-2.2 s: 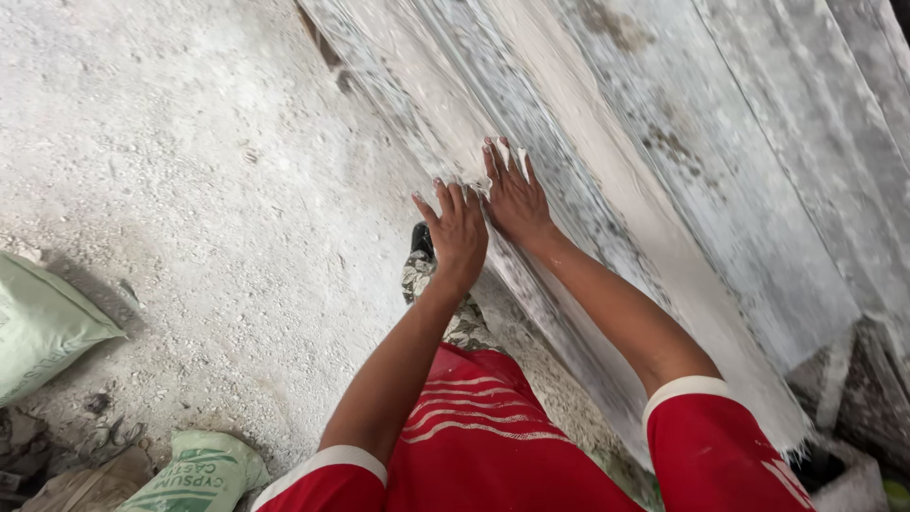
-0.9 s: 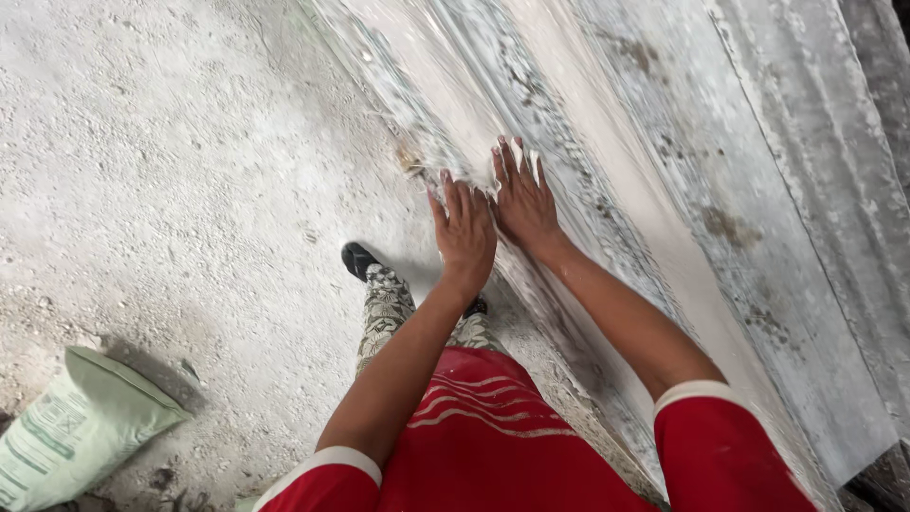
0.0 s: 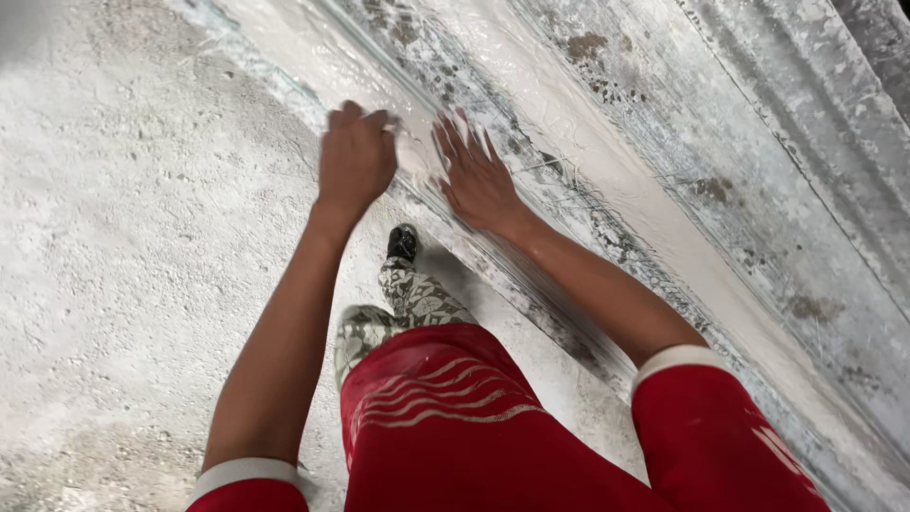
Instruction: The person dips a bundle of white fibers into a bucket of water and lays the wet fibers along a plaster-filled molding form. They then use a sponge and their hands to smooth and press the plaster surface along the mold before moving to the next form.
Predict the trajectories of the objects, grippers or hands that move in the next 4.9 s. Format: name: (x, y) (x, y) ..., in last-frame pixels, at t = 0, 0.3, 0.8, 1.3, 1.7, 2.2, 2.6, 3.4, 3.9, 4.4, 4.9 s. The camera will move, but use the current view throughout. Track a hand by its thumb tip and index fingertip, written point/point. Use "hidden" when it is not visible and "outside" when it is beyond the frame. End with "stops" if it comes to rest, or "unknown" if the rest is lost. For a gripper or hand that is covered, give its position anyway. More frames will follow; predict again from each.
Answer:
white plaster-soaked wad: (444, 145) (514, 224) (372, 92) outside outside (267, 4) outside outside outside outside outside
left hand: (388, 137)/(397, 135) (443, 251)/(441, 223) (351, 170)/(341, 143) (228, 58)/(221, 47) outside (225, 74)/(215, 30) outside outside outside outside outside
right hand: (436, 179)/(439, 124) (494, 263)/(499, 216) (350, 136)/(348, 85) (234, 38)/outside (247, 18)/outside (250, 52)/outside outside outside outside outside outside

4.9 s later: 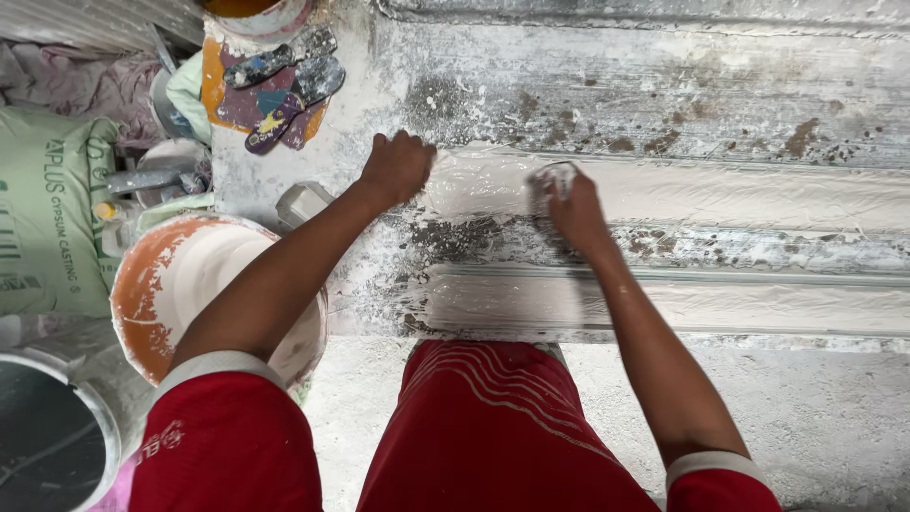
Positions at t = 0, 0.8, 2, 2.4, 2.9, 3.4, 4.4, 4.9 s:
white plaster-soaked wad: (552, 182) (621, 207) outside outside outside outside outside outside
left hand: (429, 163)/(428, 162) (406, 161)/(446, 159) outside outside outside outside outside outside
right hand: (548, 169)/(535, 175) (581, 209)/(615, 171) outside outside outside outside outside outside

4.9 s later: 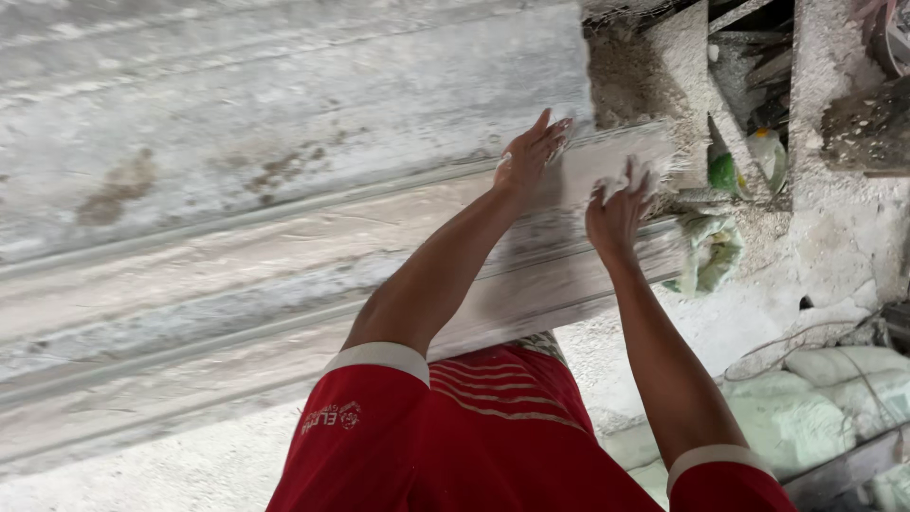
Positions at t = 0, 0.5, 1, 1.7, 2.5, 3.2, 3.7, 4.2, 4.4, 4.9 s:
white plaster-soaked wad: (617, 185) (697, 135) (675, 105) (665, 138) (650, 133) (574, 151) (571, 140) (531, 166) (482, 178) (461, 175)
left hand: (515, 154)/(565, 139) (654, 141)/(670, 123) (643, 186)/(629, 143) (646, 145)/(627, 143) (636, 200)/(615, 177) (611, 241)/(598, 234) (601, 210)/(571, 210) (544, 219)/(518, 214) (519, 223)/(497, 221) (498, 226)/(472, 222)
right hand: (597, 181)/(602, 183) (699, 137)/(696, 119) (666, 104)/(650, 100) (648, 152)/(645, 120) (628, 160)/(644, 125) (580, 200)/(542, 163) (566, 173)/(550, 155) (543, 198)/(509, 169) (496, 208)/(454, 185) (484, 204)/(439, 186)

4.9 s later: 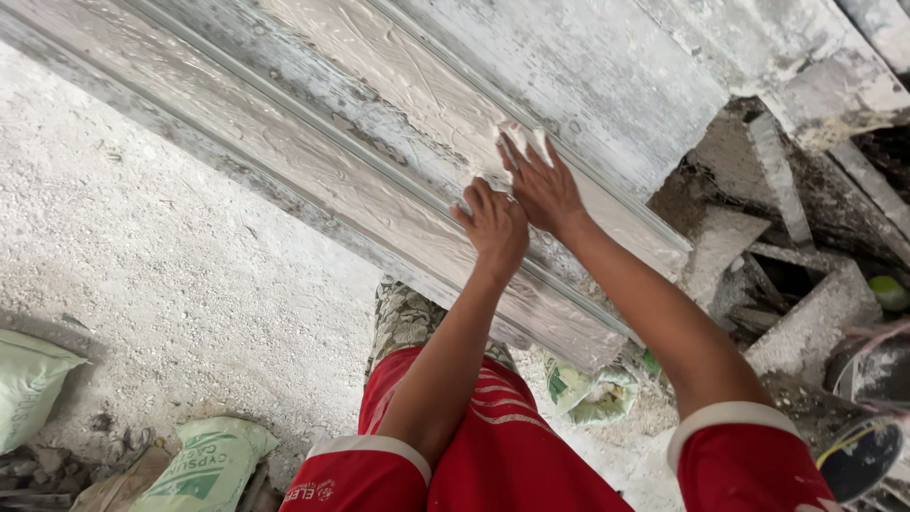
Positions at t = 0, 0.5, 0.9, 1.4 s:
white plaster-soaked wad: (520, 145) (430, 74) (374, 29) (379, 25)
left hand: (506, 211)/(490, 190) (422, 140)/(408, 126) (373, 95)/(361, 89) (332, 60)/(330, 77)
right hand: (512, 186)/(497, 134) (424, 109)/(401, 53) (362, 76)/(349, 6) (368, 73)/(379, 20)

